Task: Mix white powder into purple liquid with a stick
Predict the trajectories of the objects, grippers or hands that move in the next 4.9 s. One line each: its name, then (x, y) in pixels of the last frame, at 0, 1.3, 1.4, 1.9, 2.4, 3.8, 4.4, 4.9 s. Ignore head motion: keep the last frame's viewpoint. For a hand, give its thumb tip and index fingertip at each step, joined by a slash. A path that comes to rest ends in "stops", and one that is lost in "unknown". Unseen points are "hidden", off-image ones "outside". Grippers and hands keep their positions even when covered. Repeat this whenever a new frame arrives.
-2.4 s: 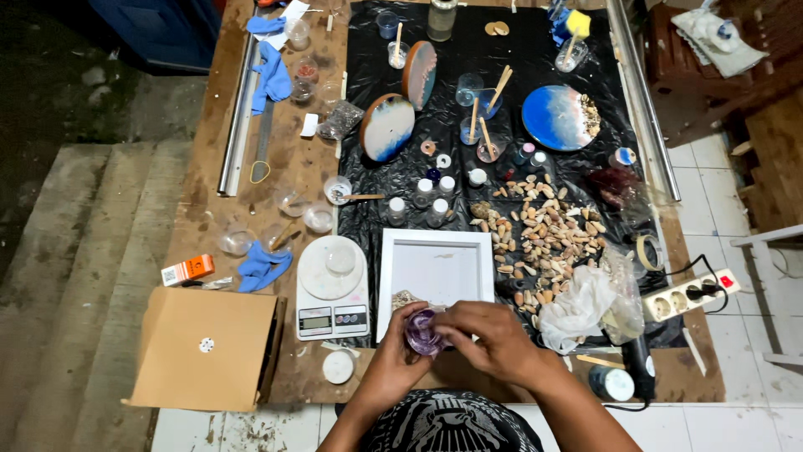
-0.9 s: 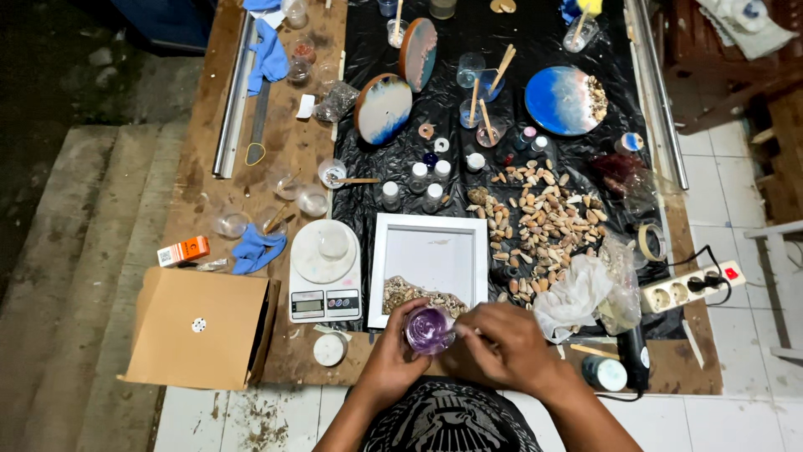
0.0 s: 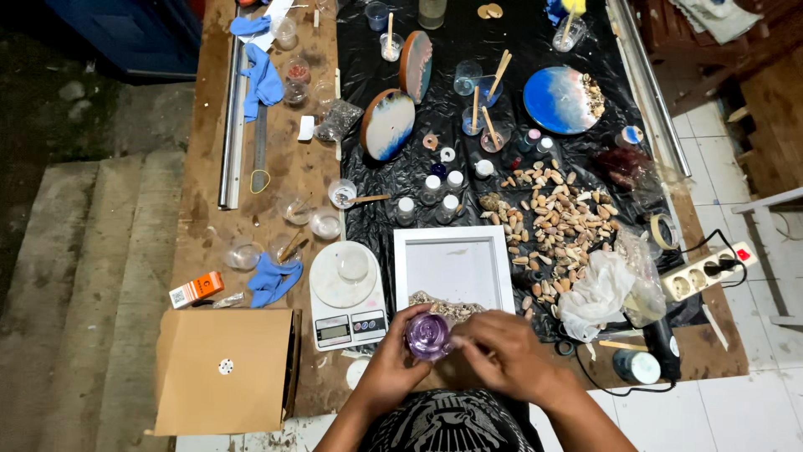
wooden stirring stick: (448, 343) (457, 325) (448, 329) (442, 334) (438, 337) (443, 319) (436, 336) (444, 324)
right hand: (459, 342)/(452, 343) (469, 323)/(463, 319) (459, 334)/(453, 335) (451, 336)/(446, 332) (446, 334)/(437, 330) (453, 328)/(446, 323) (452, 334)/(447, 336) (455, 320)/(451, 321)

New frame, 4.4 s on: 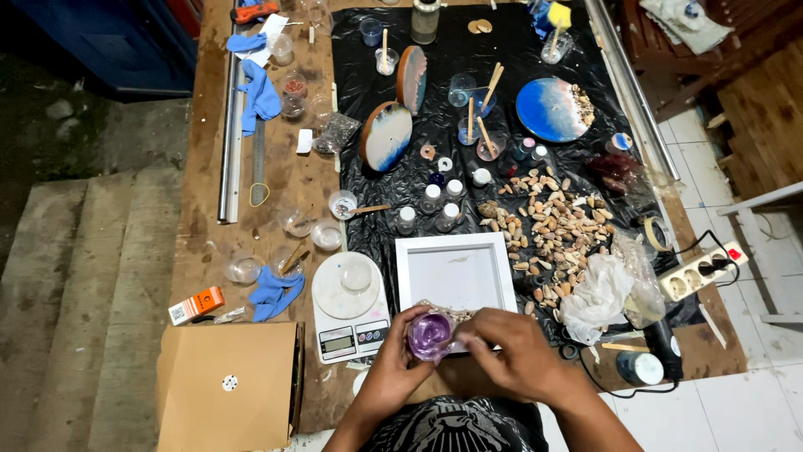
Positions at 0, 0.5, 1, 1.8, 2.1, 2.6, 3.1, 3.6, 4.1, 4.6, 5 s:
wooden stirring stick: (449, 343) (456, 331) (453, 339) (453, 322) (455, 334) (448, 344) (453, 332) (451, 343) (453, 333) (453, 323) (448, 346)
right hand: (466, 340)/(459, 343) (467, 326)/(463, 328) (466, 332)/(463, 330) (465, 331)/(462, 323) (471, 337)/(467, 338) (462, 344)/(459, 347) (465, 335)/(463, 338) (464, 342)/(461, 341) (470, 335)/(465, 335) (463, 330)/(461, 329) (458, 348)/(458, 347)

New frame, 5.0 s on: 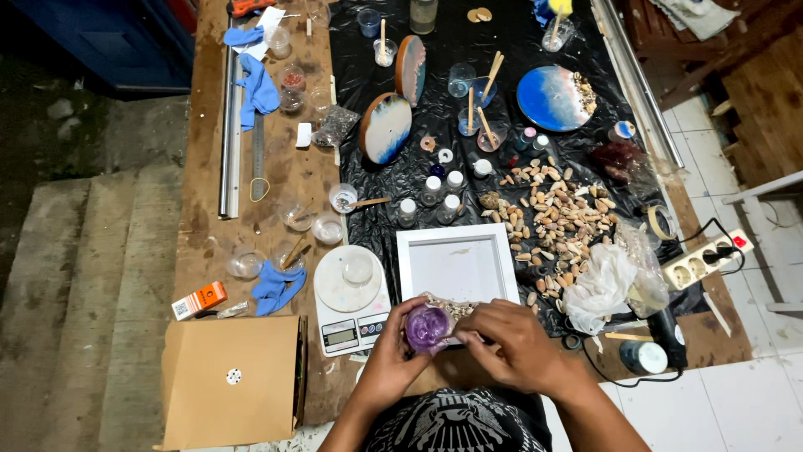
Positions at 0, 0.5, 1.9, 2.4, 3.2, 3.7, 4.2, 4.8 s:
wooden stirring stick: (449, 336) (458, 316) (451, 338) (449, 336) (453, 322) (449, 334) (452, 337) (454, 324)
right hand: (460, 338)/(460, 338) (472, 329)/(468, 321) (468, 345)/(459, 340) (460, 343)/(456, 339) (470, 335)/(463, 335) (467, 342)/(455, 336) (465, 342)/(458, 337) (469, 327)/(466, 323)

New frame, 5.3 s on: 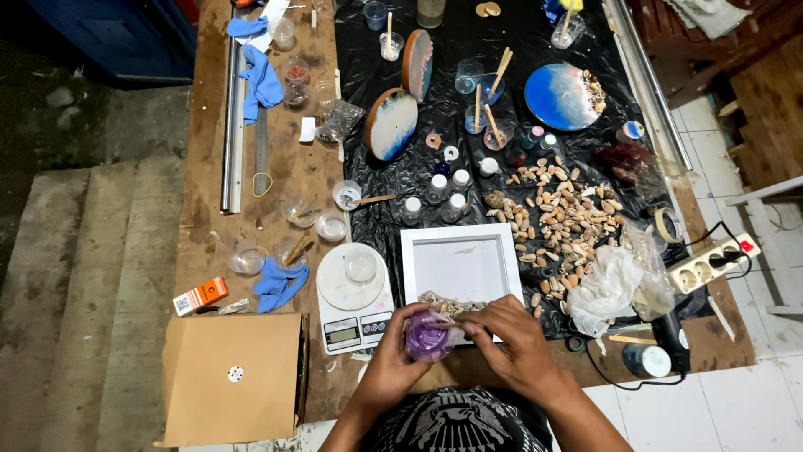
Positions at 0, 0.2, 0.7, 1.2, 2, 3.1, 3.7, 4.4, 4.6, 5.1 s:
wooden stirring stick: (445, 325) (446, 327) (438, 322) (428, 333) (446, 345) (450, 334) (453, 339) (442, 323) (453, 332) (446, 323)
right hand: (466, 333)/(457, 321) (464, 337)/(456, 325) (460, 346)/(452, 330) (448, 360)/(437, 346) (463, 351)/(455, 345) (470, 351)/(457, 339) (464, 347)/(460, 344) (459, 343)/(454, 329) (465, 341)/(460, 339) (465, 342)/(456, 327)

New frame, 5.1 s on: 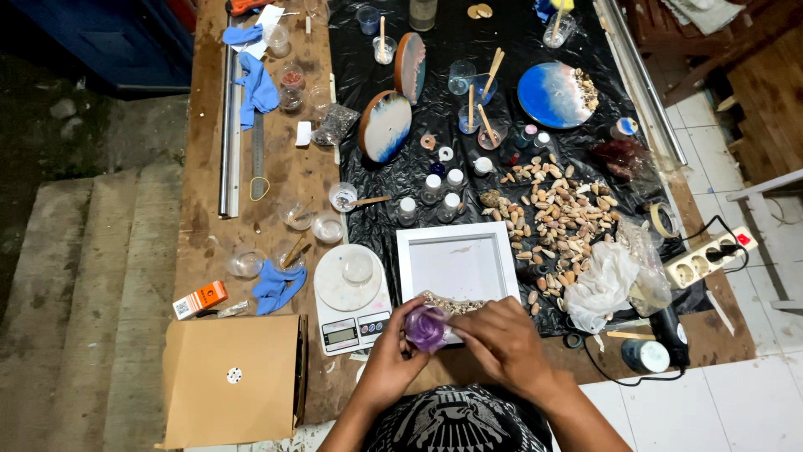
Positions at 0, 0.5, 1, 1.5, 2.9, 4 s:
wooden stirring stick: (440, 320) (445, 314) (448, 330) (453, 322) (450, 335) (445, 341)

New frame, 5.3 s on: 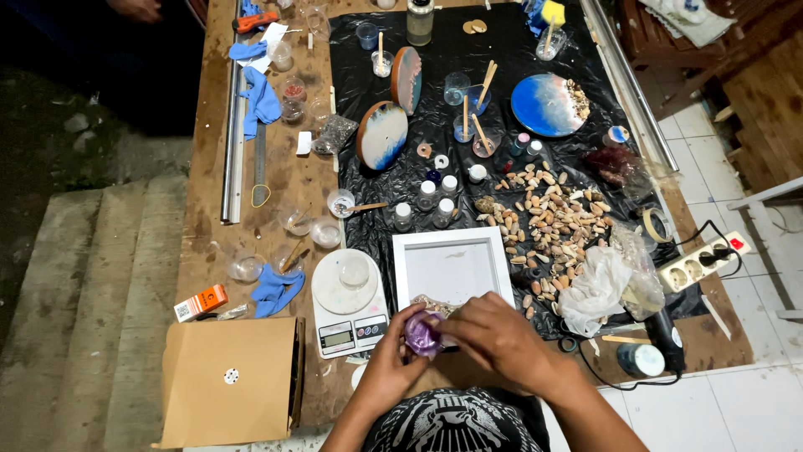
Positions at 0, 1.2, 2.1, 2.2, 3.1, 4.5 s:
plastic cup of purple liquid: (423, 334) (406, 309) (411, 310) (411, 310) (392, 334) (328, 302)
wooden stirring stick: (429, 323) (431, 321) (422, 304) (421, 304) (416, 324) (331, 282)
left hand: (438, 358)/(424, 305) (419, 329)/(409, 282) (422, 330)/(409, 282) (422, 330)/(409, 282) (407, 358)/(395, 313) (346, 302)/(308, 295)
right hand: (448, 345)/(437, 328) (448, 341)/(443, 329) (445, 331)/(435, 310) (445, 331)/(436, 311) (435, 337)/(432, 305) (356, 289)/(349, 247)

